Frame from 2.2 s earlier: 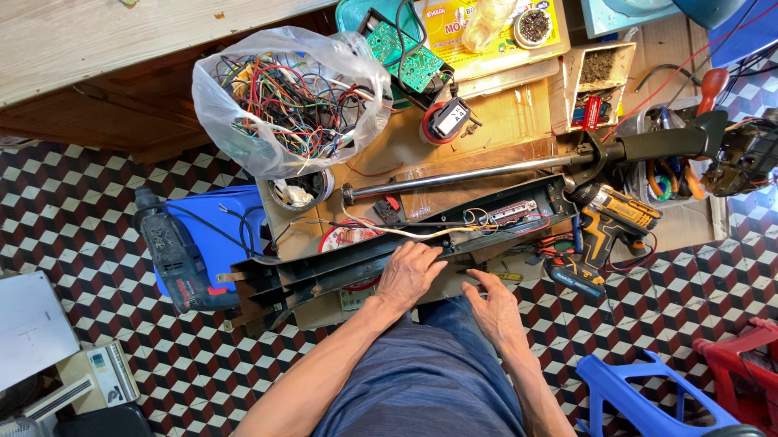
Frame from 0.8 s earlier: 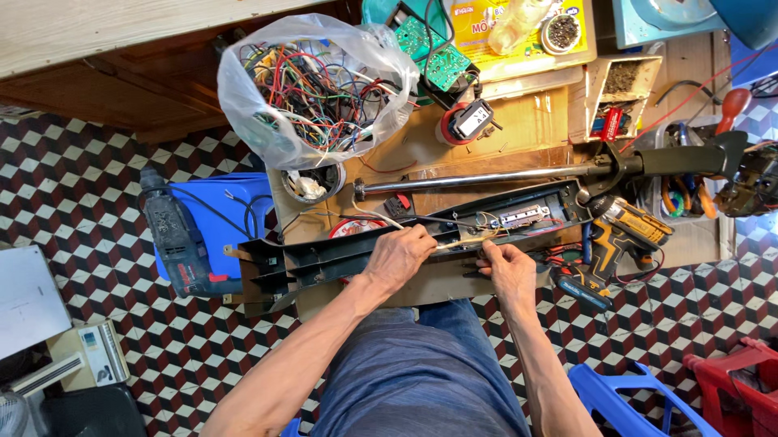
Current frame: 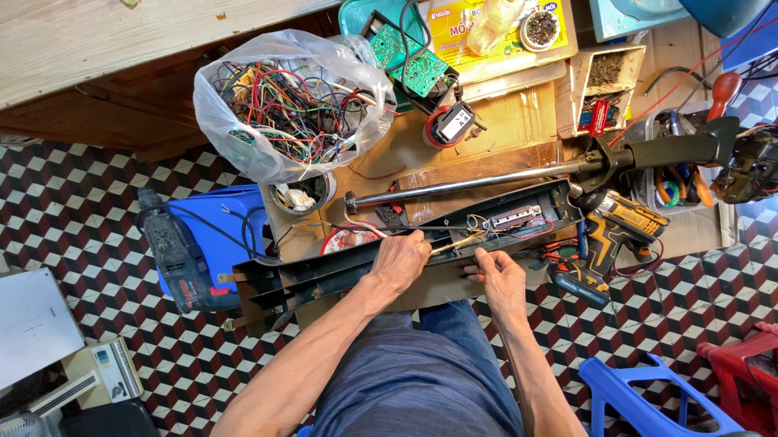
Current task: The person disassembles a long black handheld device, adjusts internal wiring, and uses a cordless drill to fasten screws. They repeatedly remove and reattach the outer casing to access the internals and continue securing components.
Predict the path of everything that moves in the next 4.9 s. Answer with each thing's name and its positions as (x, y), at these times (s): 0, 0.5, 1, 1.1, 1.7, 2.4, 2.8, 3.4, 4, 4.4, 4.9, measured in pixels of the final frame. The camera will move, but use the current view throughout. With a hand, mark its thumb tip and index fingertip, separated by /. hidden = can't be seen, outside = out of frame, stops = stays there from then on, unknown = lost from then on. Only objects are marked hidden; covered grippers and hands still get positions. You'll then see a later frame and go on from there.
cream electrical cable: (428, 252) (428, 251) (429, 250) (428, 251) (427, 252) (431, 249) (432, 248) (428, 246) (423, 249) (422, 238) (422, 238)
left hand: (422, 251)/(418, 255) (427, 250)/(422, 255) (425, 253)/(429, 250) (426, 254)/(429, 250) (425, 254)/(430, 250) (432, 253)/(433, 249) (433, 251)/(435, 247) (431, 252)/(430, 248) (426, 258)/(427, 246) (394, 287)/(388, 266) (392, 288)/(386, 266)
right hand: (480, 250)/(473, 259) (479, 249)/(473, 257) (479, 250)/(473, 258) (479, 250)/(473, 258) (479, 250)/(473, 259) (482, 248)/(475, 257) (482, 248)/(476, 257) (482, 248)/(477, 259) (485, 249)/(479, 259) (483, 259)/(472, 271) (486, 313)/(484, 313)

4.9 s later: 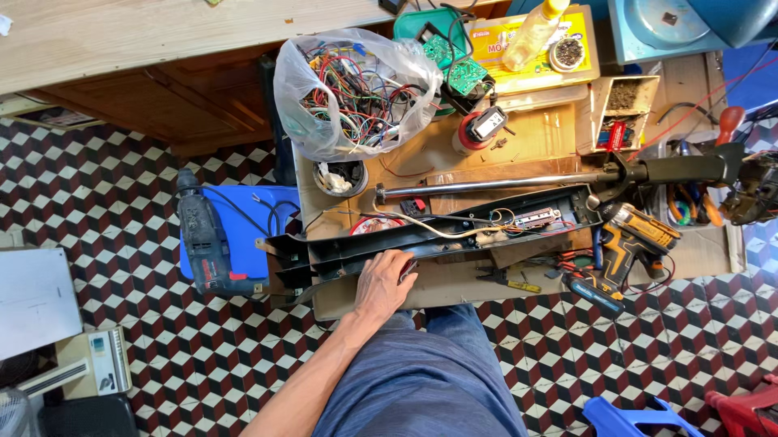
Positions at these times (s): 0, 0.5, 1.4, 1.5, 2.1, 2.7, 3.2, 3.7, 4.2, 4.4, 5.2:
long black plastic housing: (432, 235) (434, 231) (471, 212) (471, 212) (471, 212) (471, 212) (471, 212) (436, 218) (416, 209) stops
cream electrical cable: (449, 235) (449, 235) (449, 235) (449, 235) (449, 235) (449, 235) (449, 235) (451, 208) (435, 194) stops
left hand: (414, 276)/(409, 255) (418, 272)/(413, 250) (505, 224)/(492, 234) (526, 223)/(520, 226) (537, 218)/(532, 190) (518, 260)/(506, 254) (472, 227)/(461, 218) (458, 213)/(450, 190) (395, 230)/(391, 219) (330, 273)/(336, 264) (384, 384)/(391, 378)
right hand: (506, 299)/(503, 302) (510, 342)/(507, 327) (601, 222)/(590, 233) (621, 211)/(606, 211) (642, 194)/(648, 164) (621, 247)/(608, 216) (567, 254)/(560, 226) (508, 253)/(504, 226) (475, 229)/(474, 230) (461, 226)/(454, 213) (413, 295)/(396, 272)

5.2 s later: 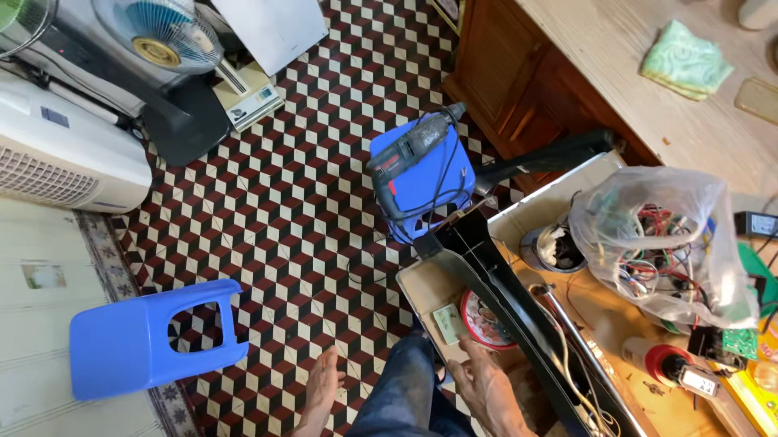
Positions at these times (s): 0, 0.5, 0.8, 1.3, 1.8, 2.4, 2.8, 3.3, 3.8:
left hand: (333, 349)/(333, 349) (377, 279)/(381, 280) (419, 256)/(422, 263) (463, 248)/(455, 264) (476, 230)/(482, 228) (492, 231)/(493, 226) (395, 211)/(400, 208) (320, 297)/(325, 294) (327, 308)/(330, 304)
right hand: (453, 365)/(464, 339) (422, 357)/(431, 336) (424, 356)/(435, 343) (396, 357)/(409, 352) (405, 331)/(409, 331) (506, 188)/(530, 189) (437, 255)/(439, 245) (388, 336)/(390, 332) (359, 331)/(368, 329)

